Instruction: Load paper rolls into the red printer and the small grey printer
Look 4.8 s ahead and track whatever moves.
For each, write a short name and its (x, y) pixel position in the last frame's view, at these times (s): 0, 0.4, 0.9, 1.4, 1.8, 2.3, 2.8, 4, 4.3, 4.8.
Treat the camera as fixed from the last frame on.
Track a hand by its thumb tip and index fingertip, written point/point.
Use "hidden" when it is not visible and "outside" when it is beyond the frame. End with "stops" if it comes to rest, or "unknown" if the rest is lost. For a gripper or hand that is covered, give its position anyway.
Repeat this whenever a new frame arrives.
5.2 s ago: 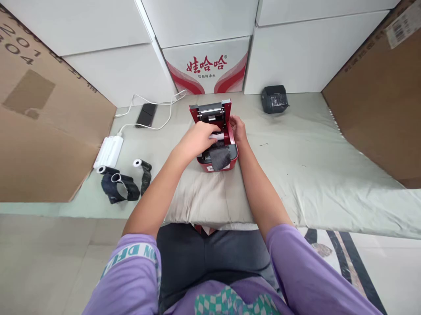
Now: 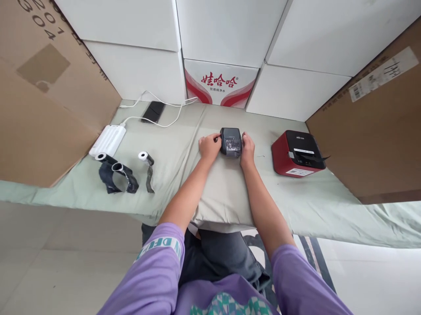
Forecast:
paper roll with streaked black tail: hidden hidden hidden hidden hidden hidden hidden (231, 143) (234, 136) (232, 125)

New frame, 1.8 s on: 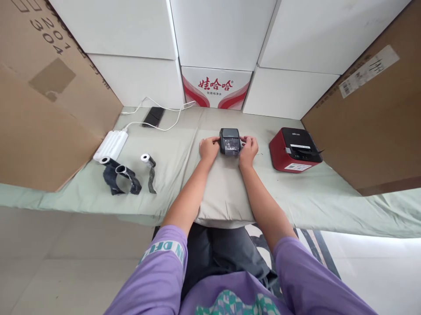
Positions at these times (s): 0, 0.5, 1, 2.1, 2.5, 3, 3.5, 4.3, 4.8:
paper roll with streaked black tail: hidden hidden hidden (230, 143) (232, 137) (230, 126) (139, 115) (129, 141) (127, 156)
right hand: (247, 137)/(242, 138) (242, 133)/(238, 129) (240, 134)/(237, 127) (239, 132)/(234, 131) (234, 137)/(231, 135) (233, 130)/(233, 123) (135, 105)/(139, 103) (119, 141)/(123, 136) (122, 159)/(118, 156)

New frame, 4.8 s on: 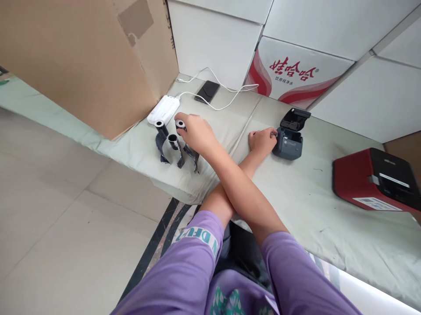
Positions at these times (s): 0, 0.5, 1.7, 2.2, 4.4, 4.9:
small grey printer: (289, 141) (289, 141) (284, 149) (286, 144) (283, 141) (282, 142)
paper roll with streaked black tail: (182, 127) hidden (183, 138) stops
paper roll with black tail: (161, 129) (162, 127) (331, 99) (297, 129) (288, 134) (287, 135)
right hand: (177, 129)/(174, 125) (173, 124)/(168, 118) (348, 102)/(334, 91) (296, 135)/(295, 126) (305, 123)/(299, 131) (305, 123)/(307, 117)

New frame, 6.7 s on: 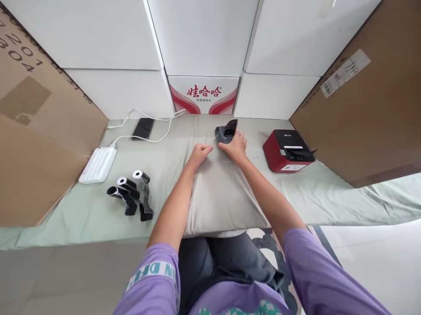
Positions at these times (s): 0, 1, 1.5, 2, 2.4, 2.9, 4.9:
red printer with black lid: (288, 151) (288, 152) (260, 147) (209, 147) (208, 147) (205, 147) (206, 144)
small grey printer: (225, 134) (246, 124) stops
paper roll with black tail: hidden hidden hidden hidden hidden (205, 147) (71, 206)
left hand: (213, 147)/(202, 153) (243, 142)/(246, 155) (250, 144)/(245, 134) (193, 149)/(194, 138) (193, 148)/(190, 141) (193, 149)/(187, 141) (75, 199)/(74, 188)
right hand: (219, 143)/(234, 130) (314, 156)/(306, 154) (276, 153)/(269, 149) (219, 152)/(215, 141) (221, 149)/(218, 141) stops

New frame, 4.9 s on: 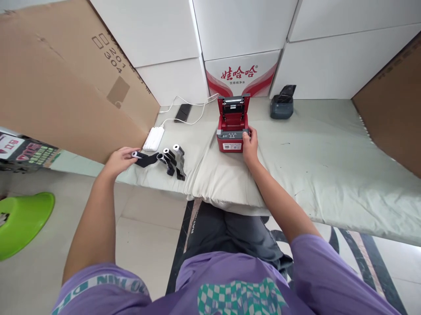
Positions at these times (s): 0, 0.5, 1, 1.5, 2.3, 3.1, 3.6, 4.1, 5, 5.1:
red printer with black lid: (233, 128) (233, 129) (233, 129) (232, 129) (232, 131) (233, 131) (233, 132) (309, 127) (321, 135) (321, 135)
paper roll with black tail: (139, 157) (149, 159) stops
paper roll with streaked black tail: (169, 154) (169, 154) (165, 150) (182, 112) (232, 126) hidden hidden hidden hidden hidden
left hand: (141, 158)/(140, 151) (148, 161)/(148, 155) (169, 154)/(170, 148) (192, 117)/(187, 102) (239, 121)/(238, 126) (229, 111)/(226, 129) (217, 120)/(225, 122) unknown
right hand: (244, 132)/(245, 127) (244, 131)/(245, 126) (245, 132)/(245, 127) (243, 132)/(245, 127) (242, 131)/(245, 127) (243, 131)/(245, 127) (242, 132)/(243, 125) (324, 135)/(319, 124) (270, 114)/(291, 104) (270, 115)/(291, 106)

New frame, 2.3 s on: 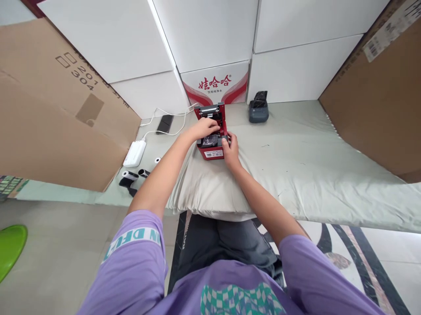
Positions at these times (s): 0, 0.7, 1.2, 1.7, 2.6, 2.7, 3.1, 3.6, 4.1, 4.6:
red printer with black lid: (212, 138) (213, 138) (213, 140) (282, 128) (294, 135) stops
small grey printer: (259, 111) (259, 111) (259, 111) (259, 111) (256, 108) (256, 108) (225, 138) (225, 143) stops
left hand: (219, 128)/(218, 133) (204, 120)/(206, 137) (195, 130)/(204, 130) unknown
right hand: (222, 138)/(225, 132) (223, 138)/(225, 132) (221, 139)/(224, 131) (295, 135)/(291, 124) (248, 118)/(266, 107) (249, 118)/(267, 109) (218, 147)/(234, 133) (232, 143)/(233, 135) stops

